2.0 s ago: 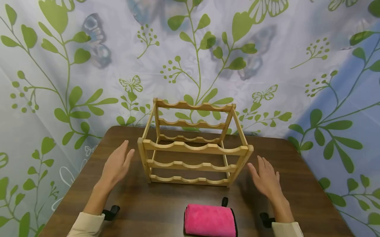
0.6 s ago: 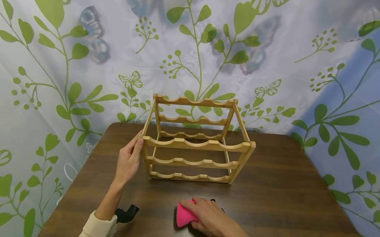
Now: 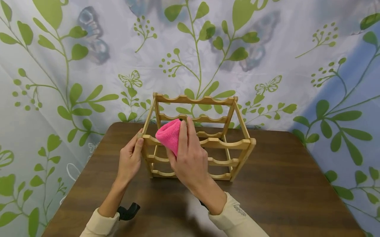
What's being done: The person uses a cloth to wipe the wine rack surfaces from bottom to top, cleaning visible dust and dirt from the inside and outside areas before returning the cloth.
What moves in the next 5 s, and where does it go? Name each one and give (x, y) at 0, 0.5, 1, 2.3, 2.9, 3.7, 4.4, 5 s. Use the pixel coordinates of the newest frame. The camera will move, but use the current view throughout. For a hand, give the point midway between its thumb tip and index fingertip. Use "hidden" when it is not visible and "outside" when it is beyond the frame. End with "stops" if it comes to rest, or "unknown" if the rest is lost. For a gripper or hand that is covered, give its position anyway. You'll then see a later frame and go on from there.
pink cloth with black trim: (172, 136) (156, 145) (151, 142) (183, 139) (193, 140) (206, 141) (224, 147) (228, 144)
right hand: (176, 135) (145, 141) (150, 135) (179, 140) (187, 141) (203, 144) (227, 145) (224, 147)

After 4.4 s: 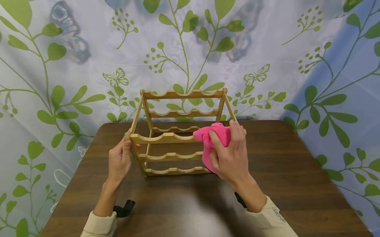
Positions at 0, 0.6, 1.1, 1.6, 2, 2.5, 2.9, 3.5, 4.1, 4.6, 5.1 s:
pink cloth with black trim: (214, 141) (218, 138) (209, 140) (168, 164) (149, 160) (152, 159) (161, 160) (176, 158) (191, 159) (206, 158) (204, 158)
right hand: (216, 139) (214, 141) (207, 142) (168, 171) (147, 164) (145, 158) (154, 161) (175, 161) (190, 161) (210, 159) (206, 155)

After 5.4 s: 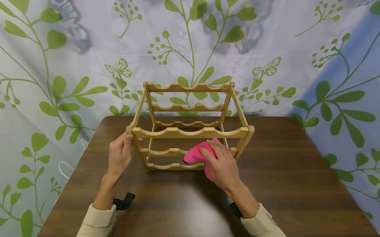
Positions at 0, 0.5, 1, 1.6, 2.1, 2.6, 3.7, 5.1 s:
pink cloth with black trim: (203, 155) (166, 176) (158, 176) (158, 174) (169, 175) (189, 175) (216, 174) hidden
right hand: (204, 154) (156, 182) (151, 174) (156, 170) (163, 171) (183, 170) (213, 170) unknown

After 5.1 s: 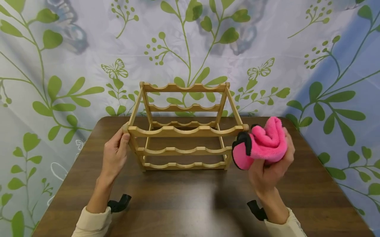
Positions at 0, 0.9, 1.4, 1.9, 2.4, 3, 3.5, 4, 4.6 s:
pink cloth with black trim: hidden (241, 138) (240, 144) (234, 157) (232, 167) (230, 169) (230, 170) (236, 165) (249, 155)
left hand: (130, 129) (212, 130) (212, 132) (212, 131) (212, 131) (212, 131) (214, 133) (215, 134) (211, 133)

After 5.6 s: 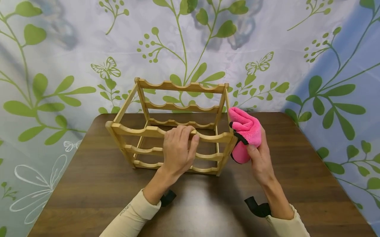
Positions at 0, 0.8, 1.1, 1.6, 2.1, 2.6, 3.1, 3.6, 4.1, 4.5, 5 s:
pink cloth with black trim: (245, 133) (233, 137) (231, 136) (228, 132) (233, 132) (235, 141) (227, 150) (223, 156) (219, 168) (204, 182) (207, 186)
wooden wine rack: (177, 126) (178, 133) (179, 134) (178, 133) (181, 133) (190, 136) (190, 136) (193, 137) stops
left hand: (198, 133) (194, 142) (190, 144) (182, 145) (174, 145) (172, 146) (173, 145) (168, 139) (174, 143) (192, 167) (194, 166)
right hand: (250, 129) (241, 126) (237, 124) (230, 124) (234, 122) (234, 129) (226, 140) (218, 148) (223, 176) (209, 191) (194, 193)

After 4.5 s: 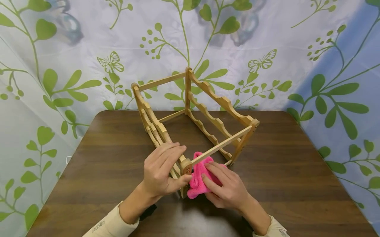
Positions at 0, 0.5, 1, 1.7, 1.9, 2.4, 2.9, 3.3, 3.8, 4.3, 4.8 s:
pink cloth with black trim: (202, 175) (205, 180) (201, 180) (211, 177) (209, 177) (208, 179) (207, 179) (206, 180) (188, 180) (187, 142) (199, 122)
left hand: (190, 159) (192, 159) (184, 158) (174, 154) (171, 152) (165, 147) stops
right hand: (206, 184) (192, 186) (189, 184) (202, 178) (201, 178) (201, 178) (200, 179) (196, 181) (177, 181) (189, 139) (208, 111)

